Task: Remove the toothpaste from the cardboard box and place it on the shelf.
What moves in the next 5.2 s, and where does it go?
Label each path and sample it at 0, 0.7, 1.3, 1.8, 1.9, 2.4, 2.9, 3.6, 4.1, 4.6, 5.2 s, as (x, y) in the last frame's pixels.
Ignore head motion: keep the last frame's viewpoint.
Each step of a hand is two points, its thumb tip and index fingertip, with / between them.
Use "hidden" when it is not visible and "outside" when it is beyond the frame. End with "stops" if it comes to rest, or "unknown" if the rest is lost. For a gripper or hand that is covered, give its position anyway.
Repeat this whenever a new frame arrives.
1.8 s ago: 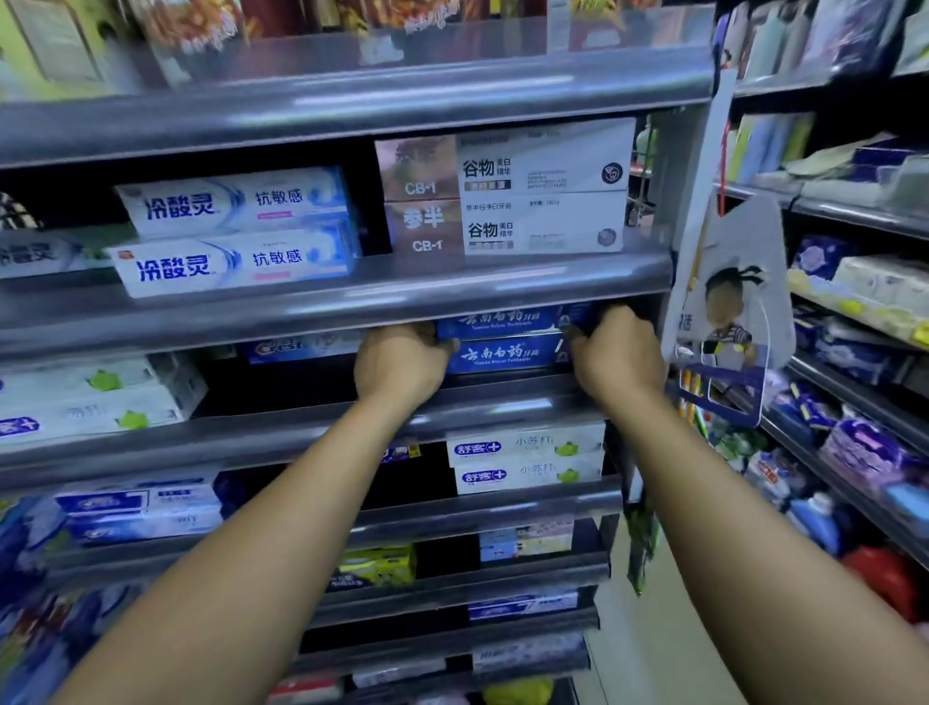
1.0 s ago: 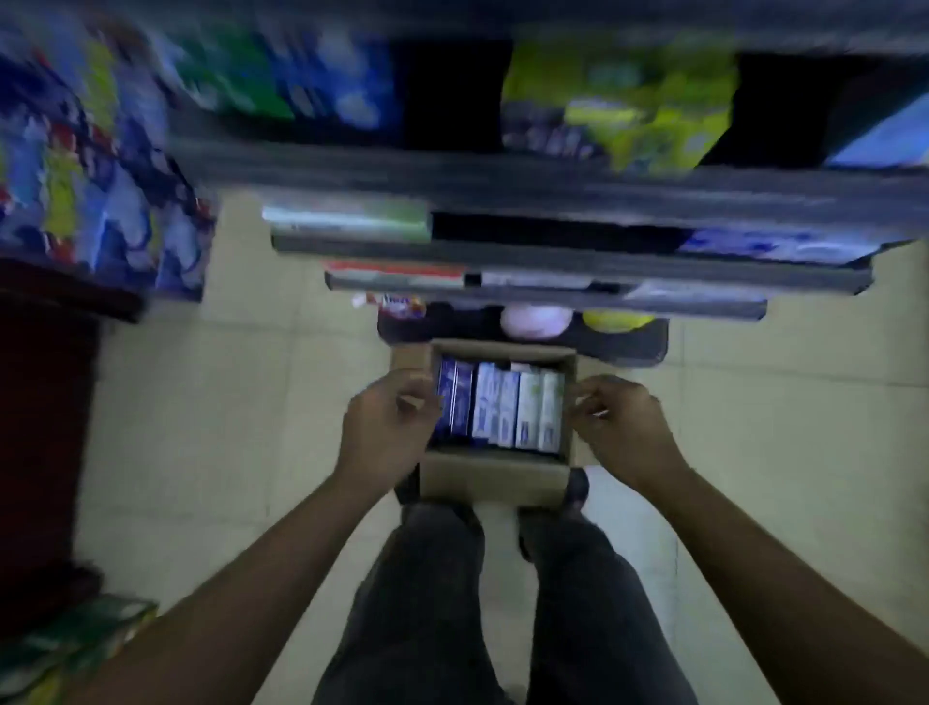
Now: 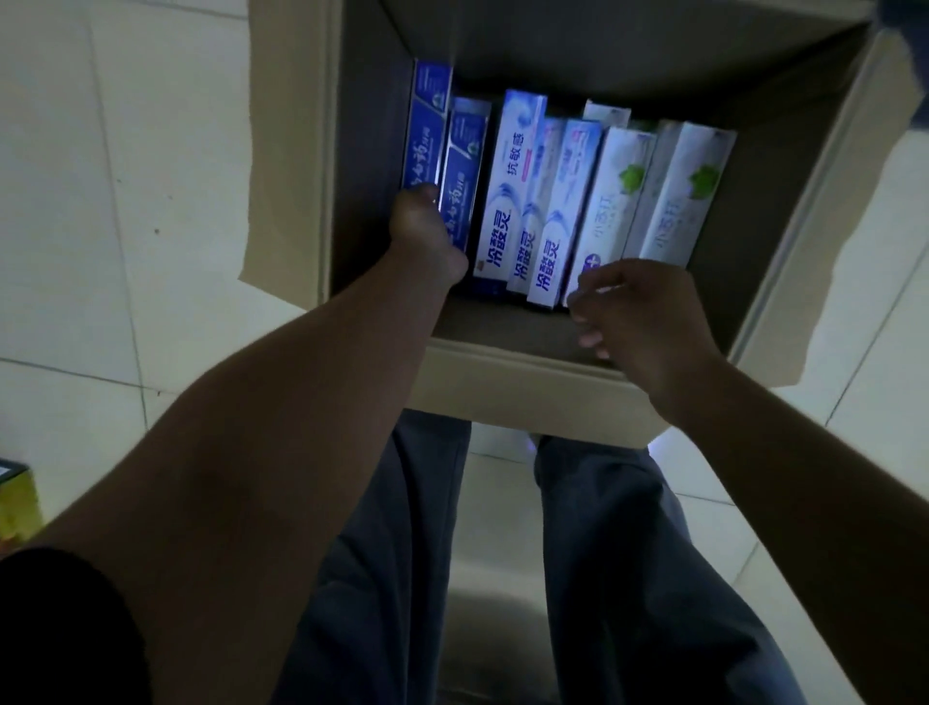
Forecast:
dark blue Yunnan Baiyao toothpaste box: (425, 138) (485, 181) (621, 257) (620, 270) (615, 262) hidden hidden hidden hidden hidden hidden
left hand: (441, 195)/(462, 194) (426, 255)/(431, 261) (451, 235)/(429, 233) (468, 246)/(450, 236) (473, 243)/(455, 230) unknown
right hand: (569, 300)/(572, 289) (612, 141)/(636, 153) (691, 263)/(716, 242) (689, 276)/(721, 253) (687, 269)/(723, 246) unknown

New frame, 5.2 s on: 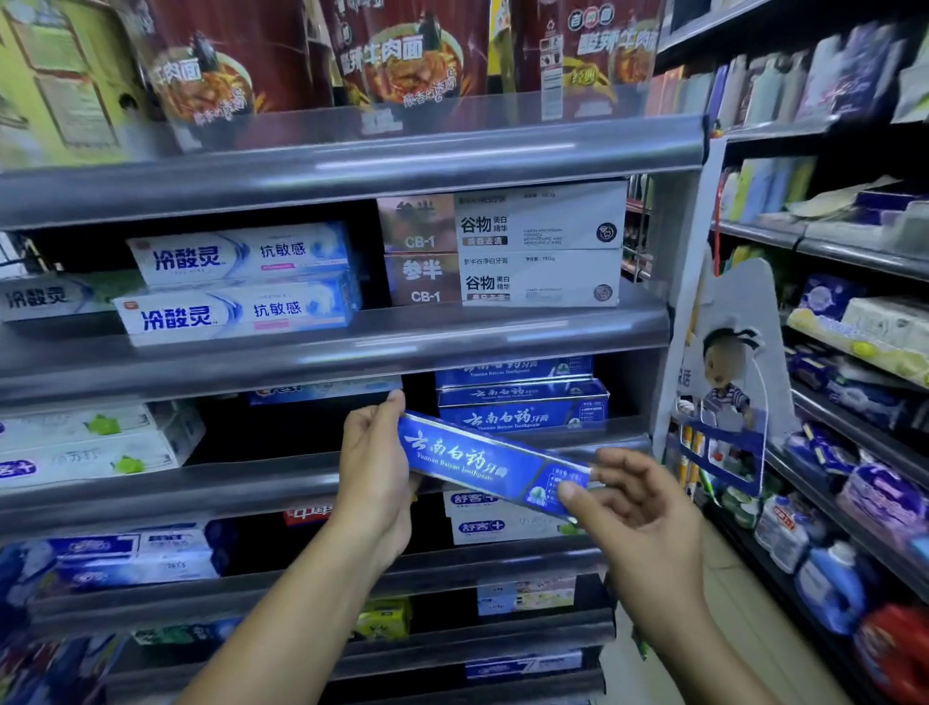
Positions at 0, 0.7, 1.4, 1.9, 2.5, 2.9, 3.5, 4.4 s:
dark blue Yunnan Baiyao toothpaste box: (493, 465) (516, 381) (527, 380) stops
left hand: (397, 395)/(399, 414) (446, 393)/(435, 378) (439, 414)/(426, 388) outside outside outside outside outside
right hand: (568, 498)/(590, 460) (593, 372)/(606, 353) (591, 393)/(604, 374) (437, 687)/(431, 670) outside outside outside outside

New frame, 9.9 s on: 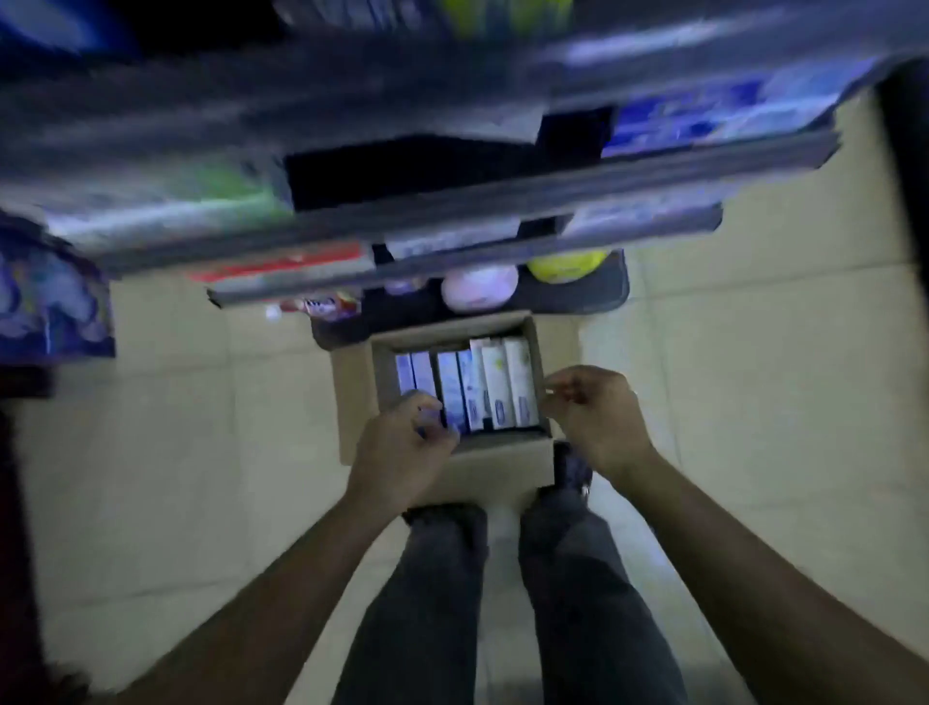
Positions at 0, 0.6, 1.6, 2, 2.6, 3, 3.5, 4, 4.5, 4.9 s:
white Saky toothpaste box with green leaf: (520, 382) (519, 370) (560, 404) (590, 395) (570, 378) (592, 275) hidden hidden hidden hidden
white Saky toothpaste box with green leaf: (498, 387) (498, 387) (498, 387) (497, 375) (468, 395) (354, 318) hidden hidden hidden hidden
left hand: (456, 430)/(447, 418) (531, 409)/(520, 406) (502, 414)/(507, 408) (508, 407)/(492, 408) (466, 398)/(457, 394) (288, 295)/(268, 255) unknown
right hand: (540, 402)/(542, 393) (544, 428)/(544, 414) (581, 397)/(583, 390) (614, 395)/(619, 391) (601, 381)/(612, 375) (746, 303)/(713, 253) unknown

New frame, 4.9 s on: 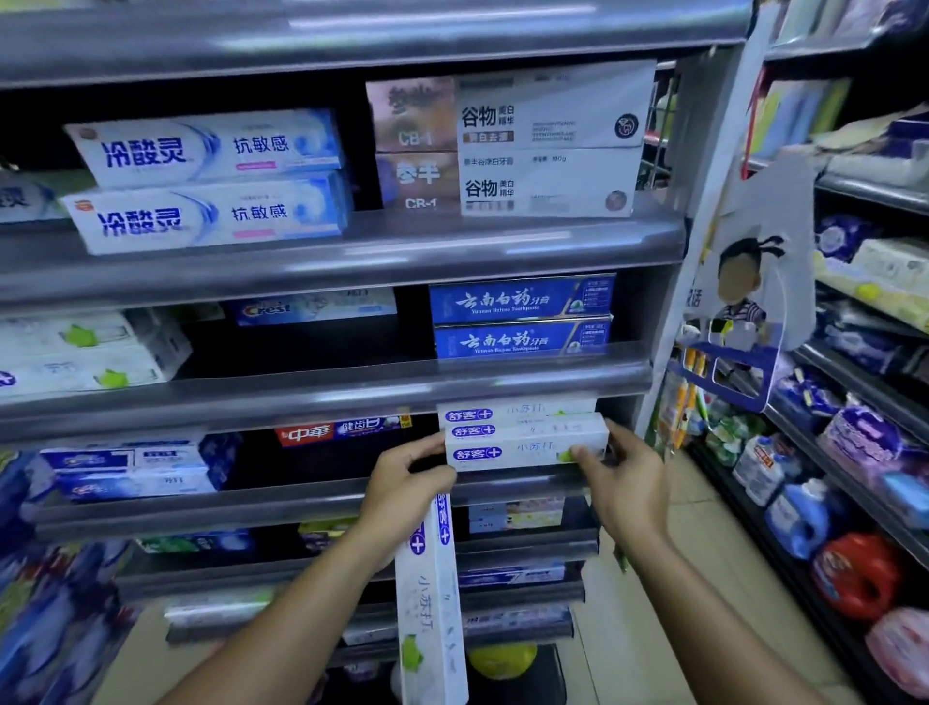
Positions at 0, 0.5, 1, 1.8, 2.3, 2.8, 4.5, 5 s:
white Saky toothpaste box with green leaf: (431, 603) (436, 602) (472, 532) (521, 421) (495, 426) stops
left hand: (450, 484)/(458, 435) (452, 481)/(459, 436) (399, 458)/(386, 468) (448, 439)/(440, 418) (435, 464)/(431, 446) outside outside unknown
right hand: (579, 443)/(593, 420) (573, 444)/(583, 431) (560, 538)/(544, 525) (586, 411)/(589, 428) (577, 447)/(595, 417) (427, 702)/(415, 696) outside outside

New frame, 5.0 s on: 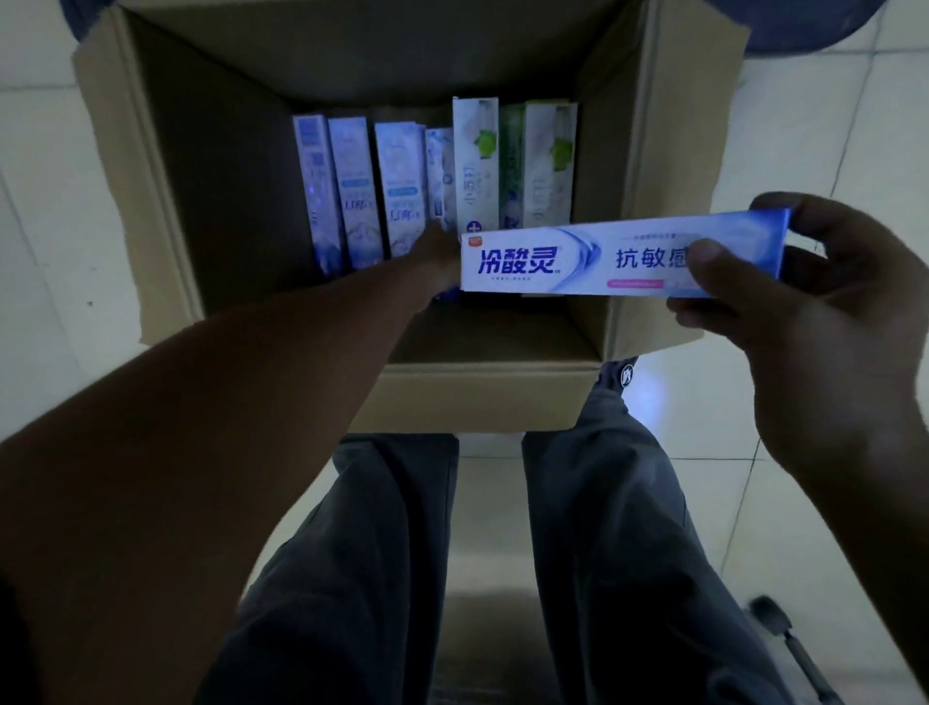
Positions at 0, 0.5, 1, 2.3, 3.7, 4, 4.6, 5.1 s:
right hand: (704, 246)/(747, 213) (683, 242)/(728, 214) unknown

